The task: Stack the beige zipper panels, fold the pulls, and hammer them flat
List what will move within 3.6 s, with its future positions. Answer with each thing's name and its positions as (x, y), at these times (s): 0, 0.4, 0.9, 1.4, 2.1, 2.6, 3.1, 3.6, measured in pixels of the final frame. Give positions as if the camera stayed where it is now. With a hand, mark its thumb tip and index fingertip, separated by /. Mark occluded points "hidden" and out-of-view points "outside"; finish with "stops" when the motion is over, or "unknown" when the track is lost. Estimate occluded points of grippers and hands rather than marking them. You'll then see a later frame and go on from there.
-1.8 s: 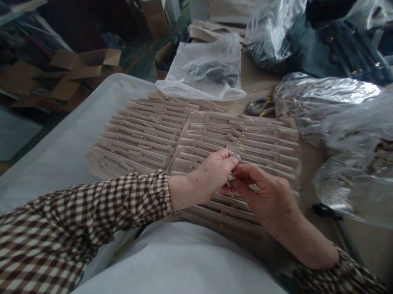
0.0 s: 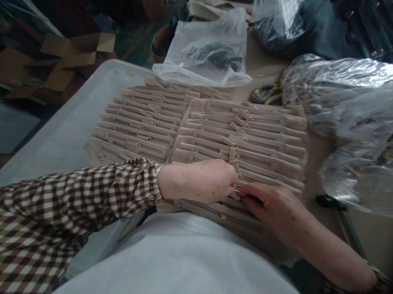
bunch of beige zipper pulls: (234, 194) (230, 190) (224, 184) (228, 185) hidden hidden hidden (224, 183)
left hand: (232, 188)/(224, 196) (228, 190)/(223, 197) (261, 165)/(242, 176) (258, 154)/(246, 177) (233, 198)/(228, 202) (225, 197)/(216, 202) (219, 195)/(213, 204) (253, 150)/(242, 171)
right hand: (247, 196)/(241, 201) (244, 196)/(237, 200) (244, 179)/(236, 181) (236, 180)/(229, 177) (247, 203)/(244, 210) (236, 203)/(228, 207) (233, 201)/(228, 205) (220, 189)/(223, 184)

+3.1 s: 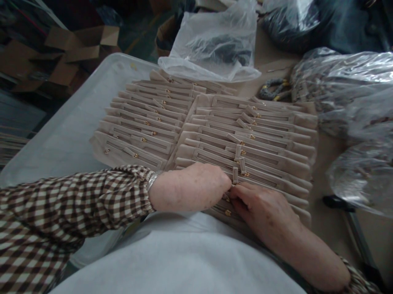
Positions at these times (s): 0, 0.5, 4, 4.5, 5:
yellow and black pliers: (275, 90) (275, 90) (275, 90) (281, 89) (295, 29)
clear plastic bag of zipper pulls: (365, 155) (365, 155) outside outside outside
left hand: (223, 192)/(218, 201) (262, 147)/(249, 169) (381, 129)/(390, 124) (288, 90)/(280, 87) (288, 30)/(305, 8)
right hand: (237, 198)/(232, 202) (226, 186)/(229, 181) outside/(381, 152) (356, 144)/(337, 154) (375, 145)/(349, 148)

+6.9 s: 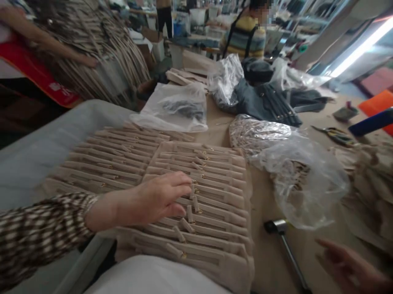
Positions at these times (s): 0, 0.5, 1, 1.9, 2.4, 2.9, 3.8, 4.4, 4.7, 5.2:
black and yellow mallet: (283, 241) (283, 241) (293, 178) (227, 159) (239, 157) (232, 167) (227, 165) (221, 181) (238, 180) (238, 190)
left hand: (185, 206)/(192, 194) (221, 160)/(217, 145) (221, 173)/(216, 156) (208, 170)/(209, 158) (208, 170)/(208, 157) (203, 170)/(204, 156) (204, 166)/(204, 152) (203, 165)/(204, 151) (203, 165)/(205, 151) (205, 188)/(210, 167)

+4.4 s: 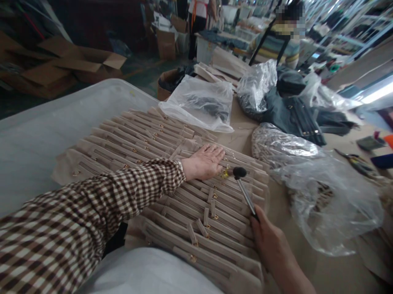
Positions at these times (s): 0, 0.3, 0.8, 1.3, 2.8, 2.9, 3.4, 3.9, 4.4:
black and yellow mallet: (242, 188) (266, 191) (262, 200) (262, 204) hidden (235, 236) (238, 222) (246, 192) (241, 193)
left hand: (222, 168)/(224, 153) (222, 168)/(224, 153) (227, 191)/(232, 171) (207, 203)/(214, 183) (204, 258)/(214, 221) (202, 255)/(210, 219) (210, 228)/(214, 199) (212, 208)/(214, 184) (207, 204)/(214, 184)
right hand: (259, 220)/(253, 208) (265, 229)/(261, 215) (273, 246)/(268, 229) (261, 246)/(257, 227) unknown

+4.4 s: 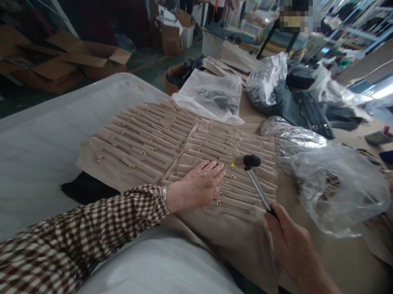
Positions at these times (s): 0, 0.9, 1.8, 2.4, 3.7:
black and yellow mallet: (253, 178) (279, 205) (257, 225) (277, 231) (284, 217)
left hand: (220, 188)/(226, 171) (221, 188)/(226, 171) (218, 208)/(227, 192) (217, 205)/(227, 190) (202, 206)/(211, 177)
right hand: (266, 213)/(261, 207) (271, 239)/(266, 235) (272, 274)/(266, 265) (266, 266)/(264, 260) unknown

